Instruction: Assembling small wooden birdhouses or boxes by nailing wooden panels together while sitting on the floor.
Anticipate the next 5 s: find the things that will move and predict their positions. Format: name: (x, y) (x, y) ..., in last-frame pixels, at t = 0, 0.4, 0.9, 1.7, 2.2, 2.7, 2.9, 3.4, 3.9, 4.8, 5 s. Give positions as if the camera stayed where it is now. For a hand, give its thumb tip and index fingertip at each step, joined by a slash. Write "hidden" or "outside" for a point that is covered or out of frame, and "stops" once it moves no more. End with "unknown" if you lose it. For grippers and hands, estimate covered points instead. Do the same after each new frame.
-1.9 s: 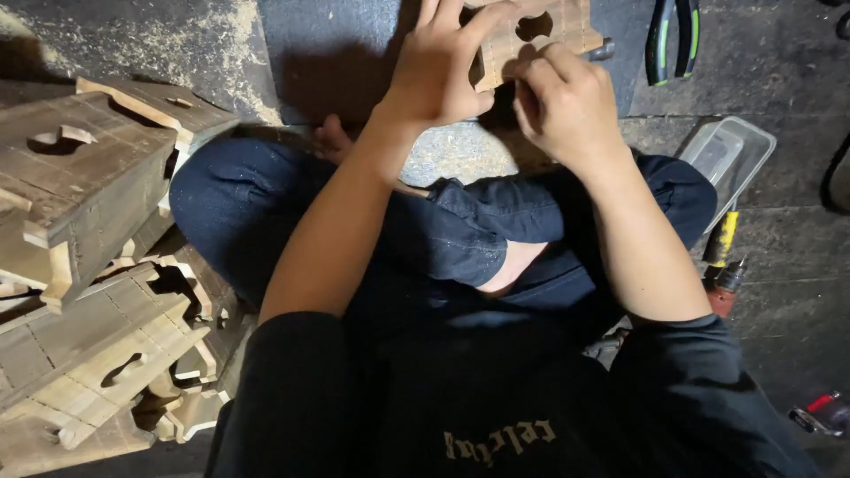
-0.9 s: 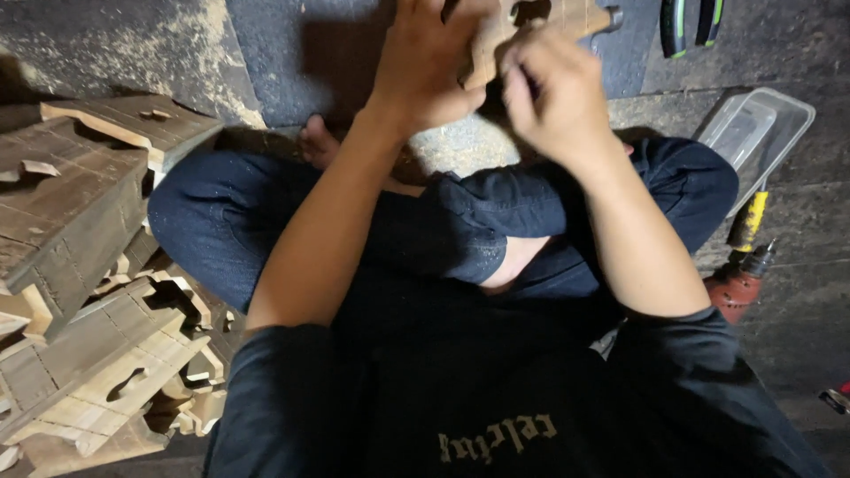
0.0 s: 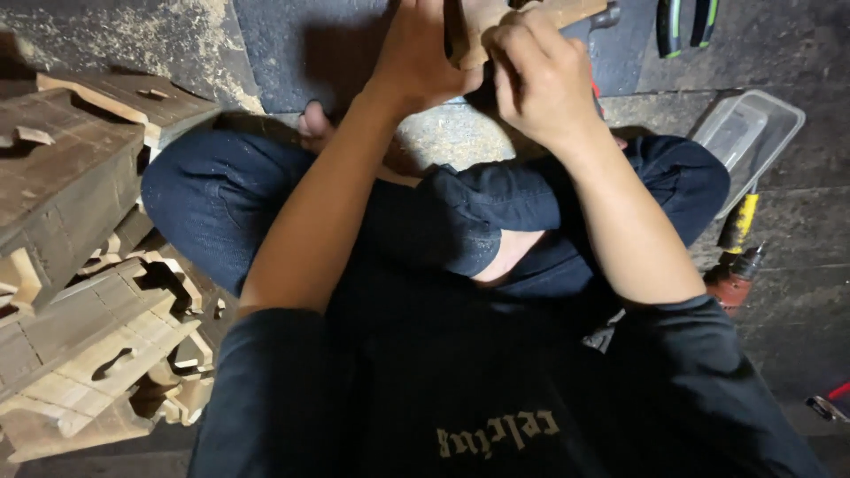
small wooden box with keyhole cutouts: (511, 13) (513, 5) (514, 0) outside outside outside outside outside outside outside outside
red-handled claw hammer: (596, 88) (596, 88) (595, 92) (540, 133) (587, 116) (538, 102) (600, 124) (568, 100) (541, 86) (517, 85) (517, 85)
left hand: (477, 62)/outside (479, 53)/outside (479, 47)/outside (477, 51)/outside (480, 42)/outside (487, 41)/outside (480, 47)/outside (485, 45)/outside (490, 39)/outside (461, 42)/outside (455, 53)/outside
right hand: (498, 53)/(490, 41) (509, 68)/(504, 19) (598, 100)/(614, 62) (541, 140)/(540, 103) (585, 126)/(588, 75) (542, 125)/(544, 88) (599, 135)/(592, 105) (566, 133)/(571, 92) (545, 123)/(546, 87) (647, 156)/(654, 153) (771, 149)/(779, 133)

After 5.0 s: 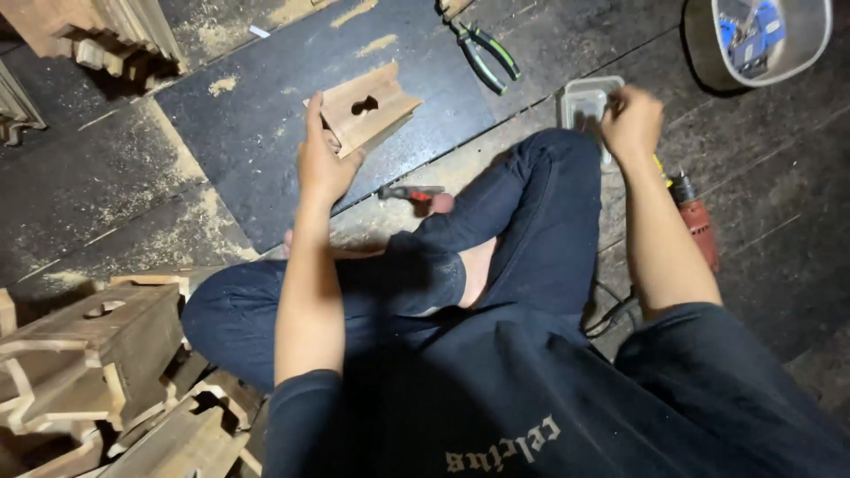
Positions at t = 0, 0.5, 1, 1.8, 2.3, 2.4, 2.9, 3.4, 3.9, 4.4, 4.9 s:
small wooden box with keyhole cutouts: (364, 109) (365, 101) (367, 93) (365, 90) (365, 90) (365, 89) (362, 88) (364, 91) (367, 99) stops
red-handled claw hammer: (417, 197) (417, 197) (417, 197) (417, 197) (417, 197) (417, 197) (417, 197) (411, 166) (415, 165) (388, 124) (409, 112)
left hand: (356, 155)/(315, 95) (360, 148)/(339, 78) (356, 131)/(369, 100) (355, 127)/(345, 81) (352, 131)/(344, 76) (354, 128)/(344, 76) (353, 123)/(341, 76) (368, 124)/(342, 81) (365, 135)/(331, 79) (369, 135)/(325, 79) (371, 136)/(328, 85)
right hand: (616, 109)/(612, 97) (591, 135)/(597, 135) (600, 135)/(605, 128) (389, 105)/(362, 95) (389, 102)/(366, 88) (391, 100)/(371, 89) (368, 103)/(363, 106) (459, 181)/(473, 149) (468, 183)/(448, 159) (427, 142)/(412, 114) (446, 134)/(438, 104)

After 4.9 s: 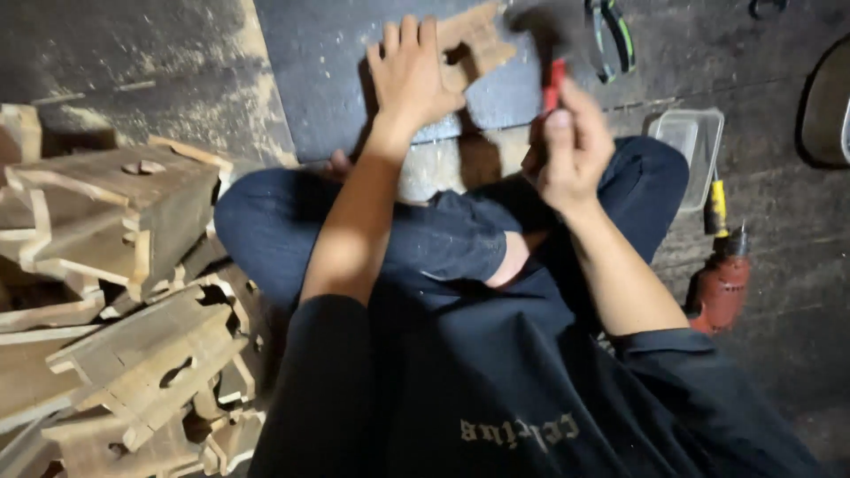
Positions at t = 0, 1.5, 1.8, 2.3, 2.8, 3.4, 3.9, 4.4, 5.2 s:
small wooden box with keyhole cutouts: (460, 53) (468, 38) (465, 42) (435, 42) (454, 41) (479, 49) (488, 46) (491, 51) (496, 51)
red-handled claw hammer: (552, 85) (544, 84) (530, 115) (475, 164) (479, 171) stops
left hand: (451, 93)/(429, 22) (458, 82)/(438, 8) (454, 84)/(436, 13) (454, 38)/outside (465, 97)/(459, 2) (436, 103)/(444, 14) (450, 102)/(451, 22) (450, 102)/(448, 33) (454, 102)/(452, 37)
right hand: (556, 119)/(560, 85) (547, 117)/(549, 86) (536, 144)/(537, 111) (495, 190)/(489, 163) (690, 133)/(697, 124) (671, 154)/(674, 141) (672, 161)/(680, 153) (641, 89)/(644, 78) (474, 97)/(474, 93)

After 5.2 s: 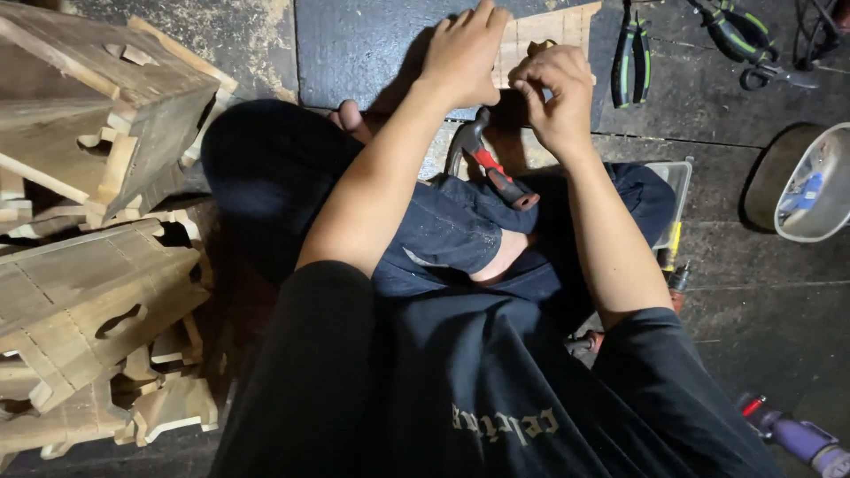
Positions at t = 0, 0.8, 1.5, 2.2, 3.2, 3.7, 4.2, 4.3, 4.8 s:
small wooden box with keyhole cutouts: (539, 48) (549, 42) (550, 39) (544, 35) (548, 30) (550, 35) (547, 37) (548, 38) (544, 31)
red-handled claw hammer: (490, 166) (490, 166) (496, 155) (574, 114) (558, 112) (570, 119) (541, 141) (524, 145) (495, 161)
left hand: (480, 86)/(501, 17) (495, 78)/(515, 9) (489, 71)/(526, 5) (484, 69)/(515, 5) (483, 72)/(521, 3) (486, 82)/(523, 8) (497, 71)/(514, 16) (490, 79)/(521, 10) (492, 77)/outside
right hand: (516, 86)/(520, 81) (524, 89)/(533, 59) (511, 180)/(515, 151) (562, 151)/(575, 111) (550, 146)/(557, 114) (561, 154)/(564, 132) (540, 171)/(547, 142) (533, 184)/(538, 151) (658, 188)/(658, 188)

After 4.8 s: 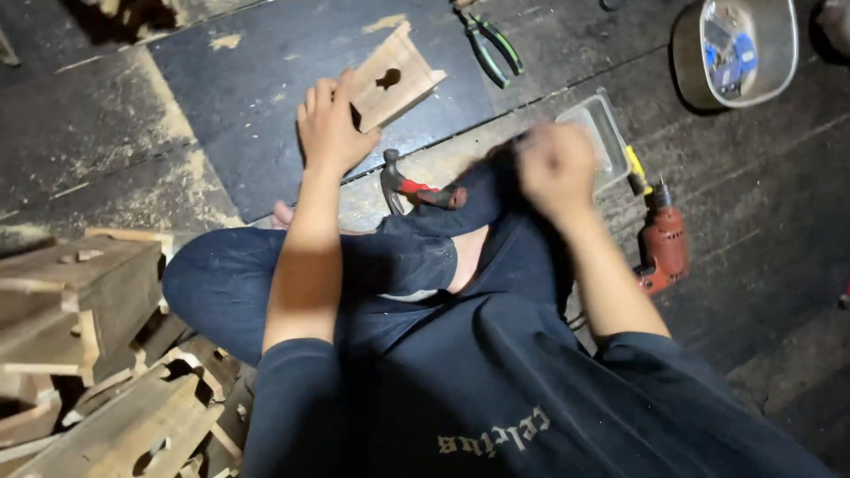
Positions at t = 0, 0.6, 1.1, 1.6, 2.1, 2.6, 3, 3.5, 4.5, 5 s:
left hand: (372, 131)/(349, 70) (379, 127)/(389, 92) (380, 123)/(390, 103) (376, 125)/(397, 97) (376, 125)/(368, 80) (372, 130)/(355, 72) (370, 132)/(359, 77) stops
right hand: (533, 143)/(533, 143) (584, 161)/(588, 161) (604, 160)/(601, 156) (598, 164)/(595, 165) (613, 127)/(608, 125) (582, 93)/(584, 87) (425, 99)/(424, 94) (409, 107)/(407, 102) (398, 107)/(395, 109) (401, 103)/(390, 93)

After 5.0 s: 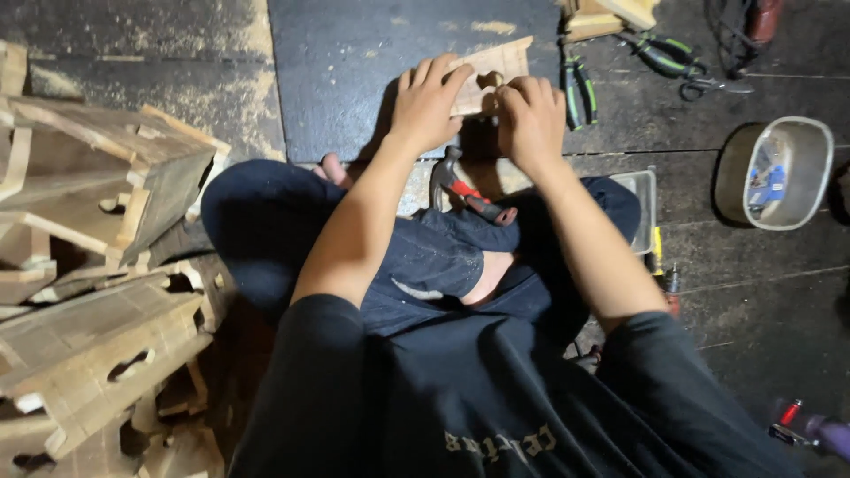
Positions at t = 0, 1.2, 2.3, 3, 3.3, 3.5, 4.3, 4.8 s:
small wooden box with keyhole cutouts: (489, 80) (486, 77) (485, 80) (486, 73) (482, 75) (489, 66) (550, 62) (526, 85)
red-handled claw hammer: (467, 194) (528, 122) (538, 130) (530, 129) (503, 164) (486, 179) (508, 192) (508, 192)
left hand: (452, 117)/(468, 67) (453, 114)/(479, 83) (454, 115)/(473, 85) (459, 114)/(458, 56) (456, 117)/(449, 59) (456, 106)/(461, 48) (514, 113)/(481, 47) (484, 119)/(487, 26)
right hand: (501, 106)/(497, 92) (529, 151)/(534, 129) (542, 156)/(541, 140) (533, 151)/(531, 133) (514, 183)/(514, 164) (500, 194)/(506, 179) (528, 118)/(670, 52) (486, 117)/(602, 87)

